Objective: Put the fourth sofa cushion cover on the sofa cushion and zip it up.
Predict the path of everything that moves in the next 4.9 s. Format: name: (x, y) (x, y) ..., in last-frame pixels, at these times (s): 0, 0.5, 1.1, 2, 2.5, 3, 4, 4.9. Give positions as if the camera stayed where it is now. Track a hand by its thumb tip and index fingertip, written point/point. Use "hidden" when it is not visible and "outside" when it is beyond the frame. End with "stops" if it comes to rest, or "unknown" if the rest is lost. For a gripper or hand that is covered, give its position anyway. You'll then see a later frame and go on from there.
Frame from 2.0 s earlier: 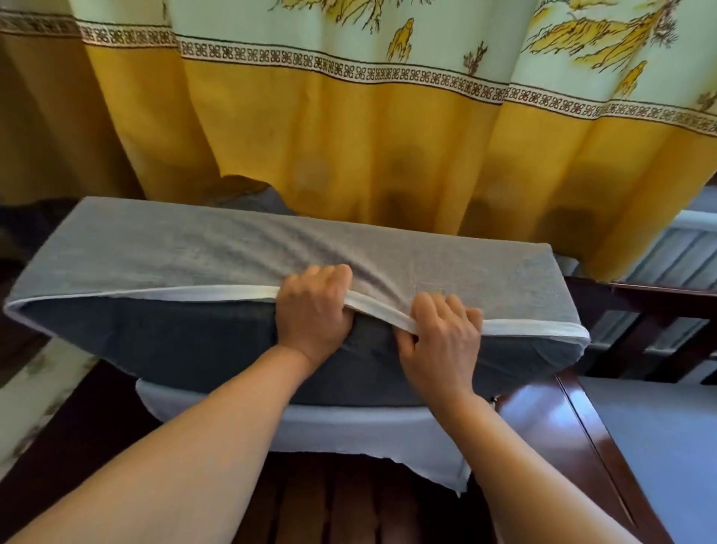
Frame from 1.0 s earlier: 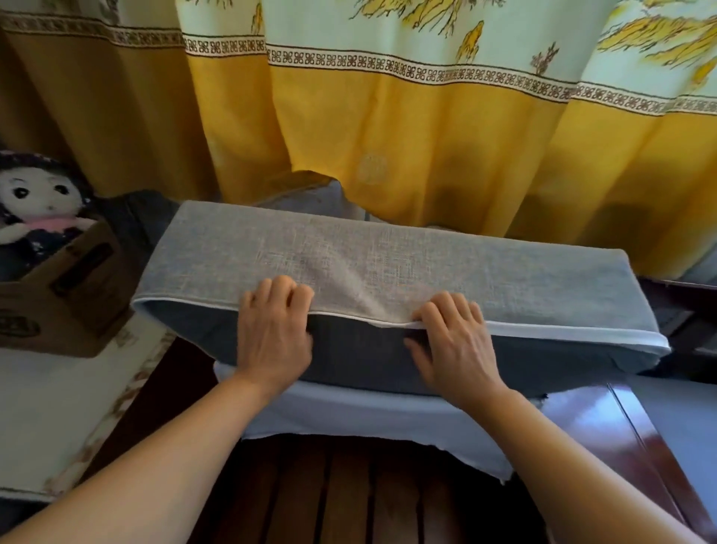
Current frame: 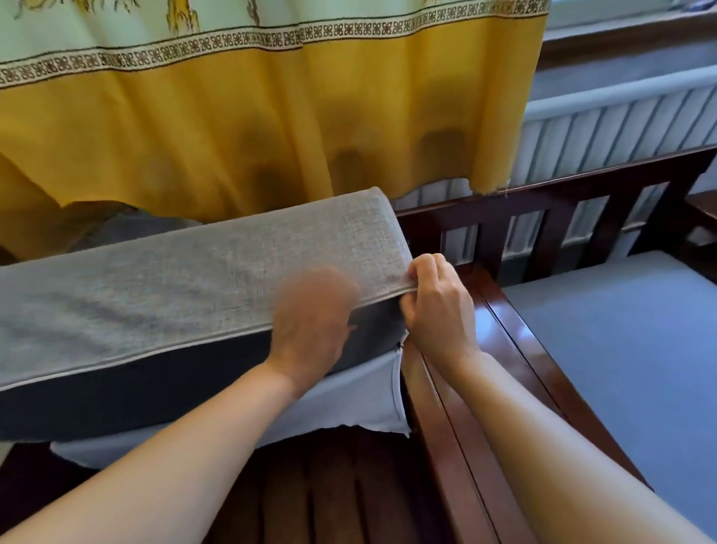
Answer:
square seat cushion in gray zippered cover: (202, 331) (248, 329) (245, 321) (204, 357) (210, 342) (243, 338) (245, 323) (237, 311)
left hand: (336, 327)/(344, 297) (365, 315)/(403, 273) (348, 363)/(374, 340) (329, 384)/(357, 349) (382, 382)/(384, 360) (407, 307)/(403, 313) (416, 281)/(415, 292) (412, 277)/(408, 288)
right hand: (416, 286)/(414, 279) (440, 328)/(433, 311) (407, 365)/(410, 353) (384, 390)/(382, 393) (401, 351)/(402, 343) (424, 340)/(424, 334) (428, 347)/(431, 345) (397, 360)/(396, 334)

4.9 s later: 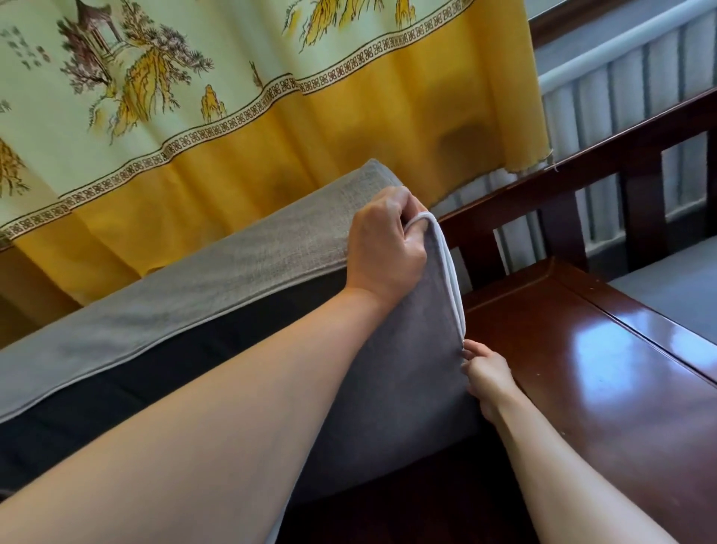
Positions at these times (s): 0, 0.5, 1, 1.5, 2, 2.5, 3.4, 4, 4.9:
square seat cushion in gray zippered cover: (258, 314) (248, 316) (239, 316) (241, 315) (241, 314) (242, 311) (246, 310) (246, 300) (230, 295)
left hand: (418, 216)/(415, 227) (423, 216)/(417, 225) (424, 215)/(421, 221) (424, 216)/(420, 224) (423, 217)/(416, 226) (418, 214)/(412, 223) (418, 208)/(412, 218) (419, 206)/(415, 213) (419, 211)/(417, 213)
right hand: (466, 370)/(459, 342) (462, 367)/(452, 343) (465, 344)/(451, 319) (460, 335)/(454, 333) (460, 324)/(459, 332) (467, 338)/(466, 345) (454, 318)/(449, 319) (462, 310)/(446, 289) (462, 312)/(444, 287)

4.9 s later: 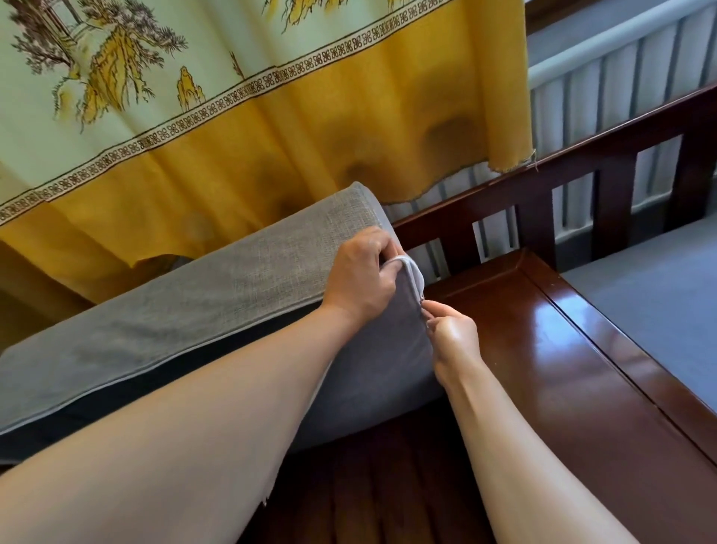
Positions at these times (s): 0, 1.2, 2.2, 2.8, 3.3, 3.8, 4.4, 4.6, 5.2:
square seat cushion in gray zippered cover: (230, 328) (227, 326) (215, 323) (214, 331) (203, 340) (204, 342) (182, 353) (178, 354) (142, 368)
left hand: (399, 258)/(396, 265) (397, 258)/(395, 267) (378, 270)/(373, 270) (387, 272)/(372, 269) (397, 251)/(383, 260) (348, 276)/(348, 286) (290, 307)/(275, 321) (288, 351)/(273, 325) (192, 368)/(176, 364)
right hand: (432, 331)/(419, 305) (415, 290)/(401, 303) (411, 285)/(400, 265) (409, 283)/(408, 260) (399, 266)/(401, 261) (402, 263)/(403, 259) (371, 276)/(360, 272) (374, 272)/(359, 270) (316, 337)/(319, 275)

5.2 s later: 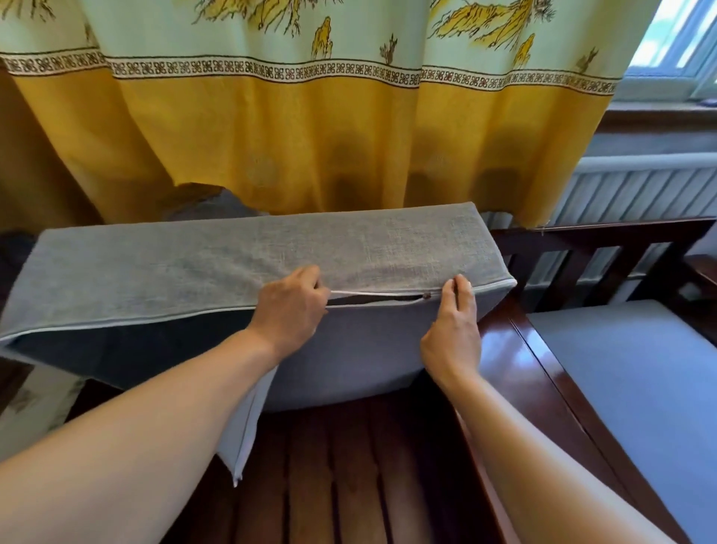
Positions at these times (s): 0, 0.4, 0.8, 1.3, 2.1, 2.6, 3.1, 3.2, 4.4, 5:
square seat cushion in gray zippered cover: (263, 308) (268, 310) (249, 304) (224, 297) (231, 305) (180, 309) (124, 318) (116, 317) (173, 311) (169, 316)
left hand: (309, 321)/(308, 315) (224, 318)/(242, 314) (226, 320)/(239, 316) (174, 336)/(184, 329) (137, 335)/(136, 329) (32, 347)/(15, 338) (10, 345)/outside (12, 343)/(0, 343) (25, 344)/outside (11, 336)/(3, 339)
right hand: (442, 325)/(454, 276) (432, 331)/(445, 282) (407, 332)/(417, 297) (264, 345)/(268, 308) (221, 350)/(227, 314) (154, 362)/(165, 323) (45, 369)/(51, 333) (13, 372)/(18, 334) (62, 332)/(51, 325) (62, 333)/(48, 328)

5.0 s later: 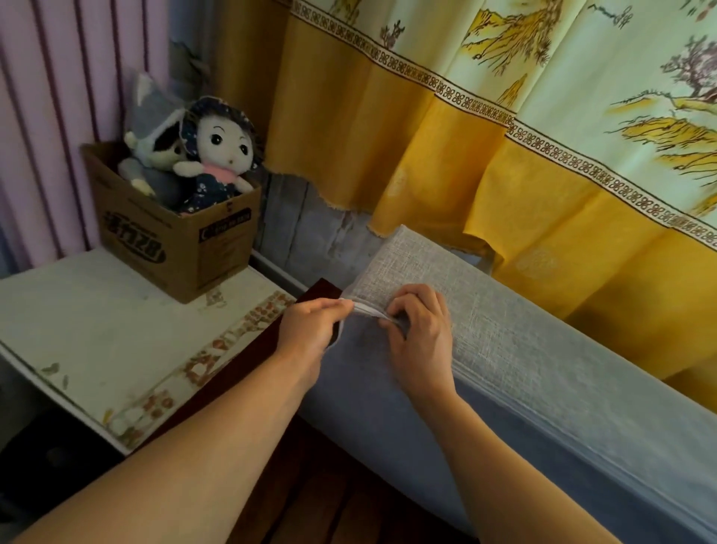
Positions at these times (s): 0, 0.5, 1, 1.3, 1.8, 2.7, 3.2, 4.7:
square seat cushion in gray zippered cover: (515, 398) (487, 400) (468, 402) (462, 399) (441, 396) (441, 386) (447, 391) (518, 542)
left hand: (354, 303)/(354, 304) (349, 305)/(358, 307) (340, 323)/(338, 334) (341, 323)/(335, 327) (327, 351)/(319, 355) (318, 367)/(319, 370) (313, 364)/(322, 353) outside
right hand: (382, 324)/(387, 319) (358, 306)/(361, 307) (375, 310)/(369, 303) (355, 326)/(347, 311) (344, 355)/(334, 316) (345, 352)/(333, 315) (343, 365)/(336, 324) outside

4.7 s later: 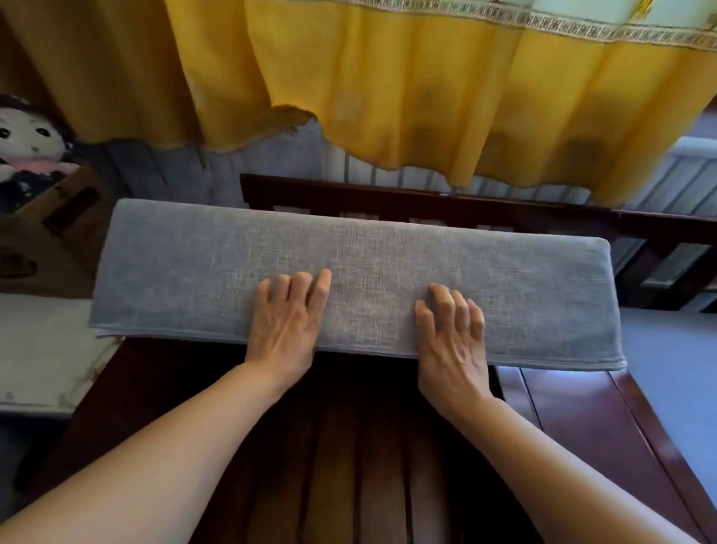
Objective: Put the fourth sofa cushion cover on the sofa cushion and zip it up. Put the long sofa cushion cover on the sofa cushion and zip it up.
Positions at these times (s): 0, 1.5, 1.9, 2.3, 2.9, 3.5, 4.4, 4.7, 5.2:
square seat cushion in gray zippered cover: (358, 289) (354, 389) (350, 389) (356, 385) (360, 374) stops
left hand: (304, 346)/(320, 272) outside/(331, 498) outside/(315, 503) outside/(314, 497) outside outside unknown
right hand: (430, 358)/(421, 303) outside/(360, 515) outside/(364, 510) outside/(361, 503) outside/(318, 529) outside unknown

